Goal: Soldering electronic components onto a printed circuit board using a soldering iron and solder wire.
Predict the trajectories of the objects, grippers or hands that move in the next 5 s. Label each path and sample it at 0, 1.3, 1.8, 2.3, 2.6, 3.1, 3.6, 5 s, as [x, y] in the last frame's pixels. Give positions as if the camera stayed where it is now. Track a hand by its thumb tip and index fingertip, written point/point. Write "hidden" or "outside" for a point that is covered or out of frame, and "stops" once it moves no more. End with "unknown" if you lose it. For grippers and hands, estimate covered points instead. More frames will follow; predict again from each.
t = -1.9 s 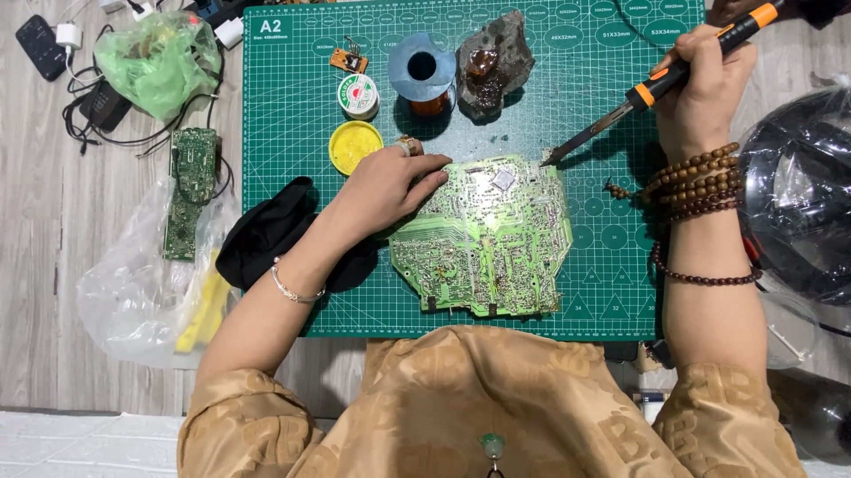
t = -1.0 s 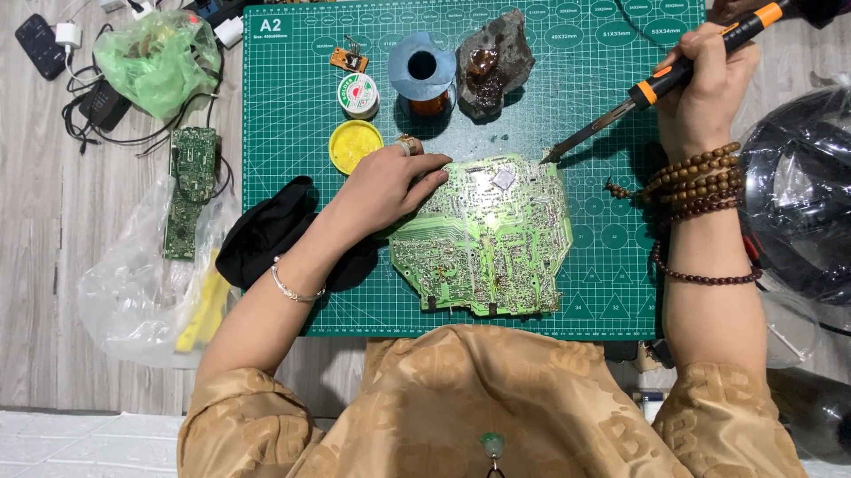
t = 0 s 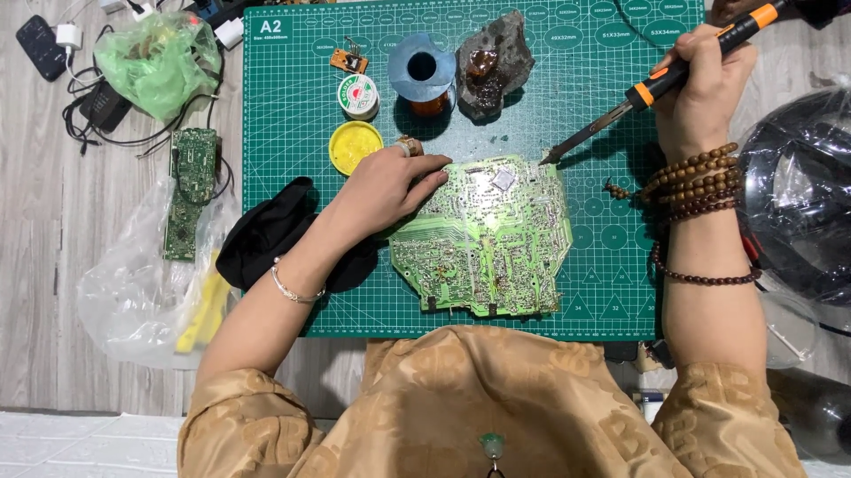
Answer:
black and orange soldering iron: [657, 86] [652, 62] [656, 49] [630, 36] [609, 39] [612, 47] [609, 41] [450, 181]
left hand: [442, 177]/[444, 163] [261, 24]/outside outside [360, 117]/[336, 49] [389, 105]/[375, 42] [379, 101]/[375, 59] [374, 110]/[377, 84] outside
right hand: [691, 41]/[699, 39] [697, 18]/[669, 49] [708, 6]/[674, 40] outside/[650, 28] [646, 17]/[631, 38] [642, 39]/[612, 56] [648, 33]/[620, 55] [168, 360]/[150, 345]

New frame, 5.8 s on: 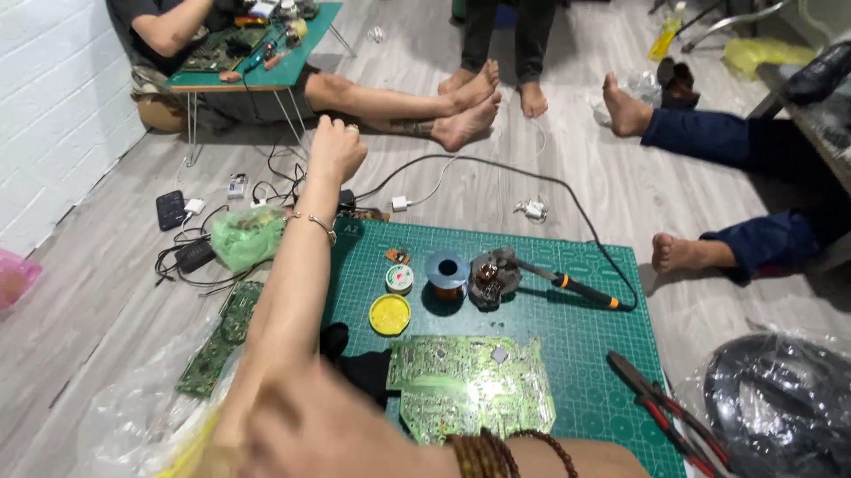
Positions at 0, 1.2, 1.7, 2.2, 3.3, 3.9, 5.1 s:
pliers with red and black handles: [660, 405] [660, 405] [660, 405] [660, 405] [660, 405] [656, 371] [601, 361]
left hand: [354, 145]/[347, 150] [528, 231]/[513, 235] [534, 423]/[507, 413] [437, 390]/[430, 386] [353, 293]/[348, 289] [354, 299]/[339, 289] [382, 299]/[373, 280]
right hand: [271, 447]/[252, 436] [447, 215]/[427, 172] outside/[494, 357] [212, 358]/[180, 152] unknown

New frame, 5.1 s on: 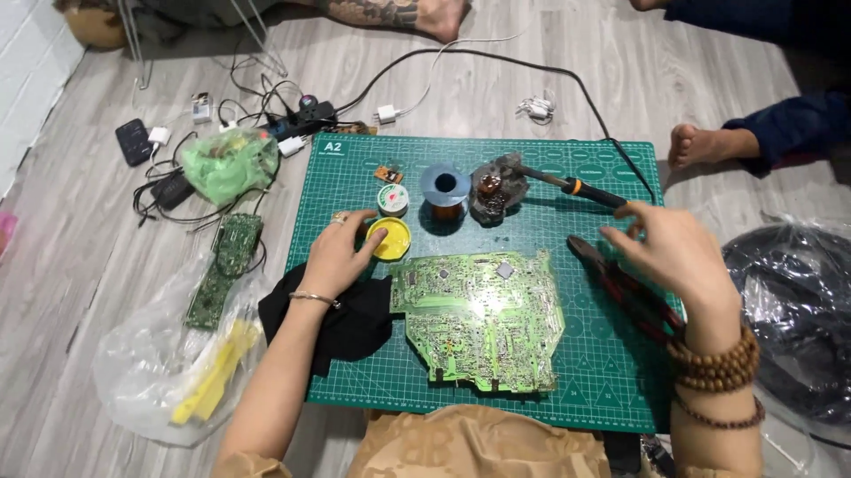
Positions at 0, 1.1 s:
right hand: [607, 235]/[628, 224] [588, 216]/[597, 187]

